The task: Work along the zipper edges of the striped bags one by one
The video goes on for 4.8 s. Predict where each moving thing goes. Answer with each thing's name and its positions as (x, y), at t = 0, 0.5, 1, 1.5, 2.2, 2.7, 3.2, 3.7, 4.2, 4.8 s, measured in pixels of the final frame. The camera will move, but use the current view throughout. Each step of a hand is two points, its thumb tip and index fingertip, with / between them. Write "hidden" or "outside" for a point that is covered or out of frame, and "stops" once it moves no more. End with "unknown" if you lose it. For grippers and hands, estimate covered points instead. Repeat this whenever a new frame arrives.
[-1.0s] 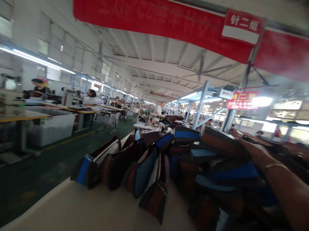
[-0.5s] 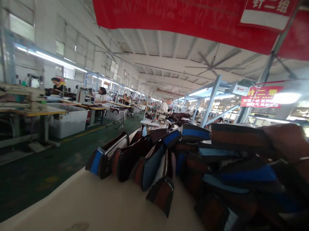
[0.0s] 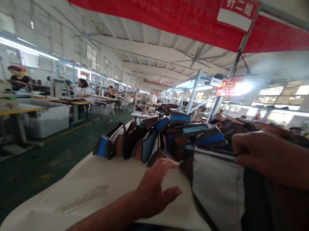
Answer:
bag with brown and teal stripes and grey and pink sides: (237, 189) outside outside outside outside outside outside outside outside outside
left hand: (177, 193)/(174, 169) outside/(192, 223) outside/(189, 225) (205, 227)/(202, 226) (204, 225)/(199, 228) (200, 222)/(203, 230) outside (201, 206)/(198, 211) outside/(197, 221) outside
right hand: (241, 154)/(245, 156) (190, 215)/(192, 212) outside/(192, 218) (211, 228)/(206, 219) (204, 223)/(203, 221) (207, 223)/(207, 229) outside/(213, 229) outside/(227, 226) outside outside

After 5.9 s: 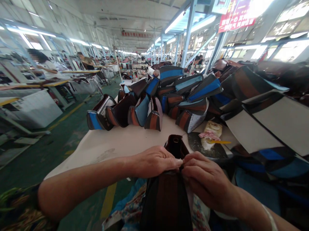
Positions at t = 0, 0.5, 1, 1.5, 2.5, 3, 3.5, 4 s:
bag with brown and teal stripes and grey and pink sides: (168, 189) (171, 192) (172, 192) (173, 190) (176, 189) (175, 189) (175, 185) (162, 174)
left hand: (184, 165)/(174, 179) (182, 182)/(178, 185) (185, 182)/(177, 184) (179, 178)/(163, 178) (178, 162)/(165, 178) (182, 183)/(160, 178) (182, 190)/(161, 183) (158, 128)/(156, 124)
right hand: (189, 176)/(183, 181) (195, 162)/(184, 158) (192, 180)/(190, 184) (183, 182)/(197, 187) (178, 163)/(190, 181) (188, 182)/(189, 188) (180, 184)/(190, 192) (179, 173)/(187, 172)

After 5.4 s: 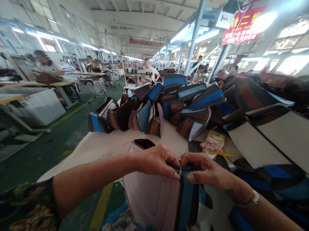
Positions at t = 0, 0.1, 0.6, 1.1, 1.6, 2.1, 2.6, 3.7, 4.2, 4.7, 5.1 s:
bag with brown and teal stripes and grey and pink sides: (164, 191) (164, 190) (163, 190) (164, 194) (173, 204) (177, 211) (169, 199) stops
left hand: (182, 183)/(179, 177) (181, 181)/(179, 179) (181, 178)/(177, 178) (177, 177)/(176, 182) (184, 191)/(183, 196) (165, 173)/(165, 176) (157, 172)/(169, 175) (175, 178)/(176, 180) (174, 174)/(175, 179) (180, 180)/(175, 183) (179, 180)/(171, 185)
right hand: (188, 180)/(184, 174) (185, 181)/(184, 174) (181, 175)/(184, 175) (186, 177)/(183, 182) (204, 180)/(193, 177) (197, 191)/(196, 188) (185, 180)/(184, 183) (186, 176)/(184, 177) (188, 175)/(183, 176) (195, 178)/(184, 174) (183, 176)/(189, 186)

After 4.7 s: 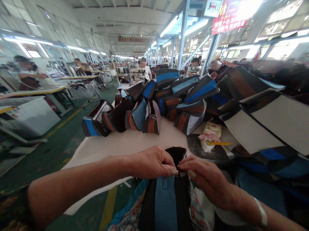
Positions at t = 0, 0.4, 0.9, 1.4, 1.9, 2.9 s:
bag with brown and teal stripes and grey and pink sides: (167, 194) (165, 193) (171, 192) (174, 193) (173, 191) (178, 192)
left hand: (177, 174)/(173, 178) (176, 175)/(169, 181) (175, 166)/(159, 169) (171, 173)/(166, 175) (170, 164)/(167, 167) (178, 157)/(176, 170)
right hand: (191, 171)/(181, 168) (179, 171)/(186, 180) (175, 165)/(189, 174) (176, 174)/(191, 175) (170, 169)/(185, 171) (188, 156)/(193, 174)

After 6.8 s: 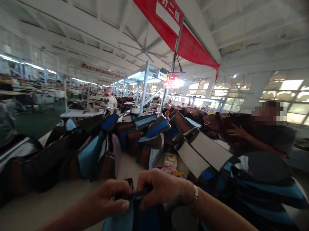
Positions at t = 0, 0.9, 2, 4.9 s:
bag with royal blue stripe and light blue side: (135, 215) (149, 221) (150, 226) (129, 227)
left hand: (131, 205)/(129, 208) (161, 221)/(160, 217) (154, 210)/(156, 220) (133, 214)/(133, 205)
right hand: (140, 229)/(142, 199) (166, 225)/(166, 211) (165, 210)/(163, 212) (135, 179)/(131, 195)

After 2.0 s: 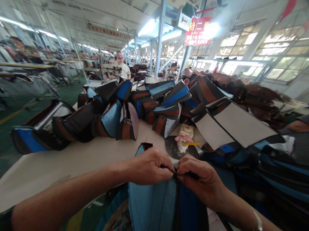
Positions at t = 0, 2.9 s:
bag with royal blue stripe and light blue side: (167, 196) (145, 185)
left hand: (170, 176)/(172, 184) (148, 177)/(147, 167)
right hand: (182, 177)/(180, 179) (147, 147)/(145, 159)

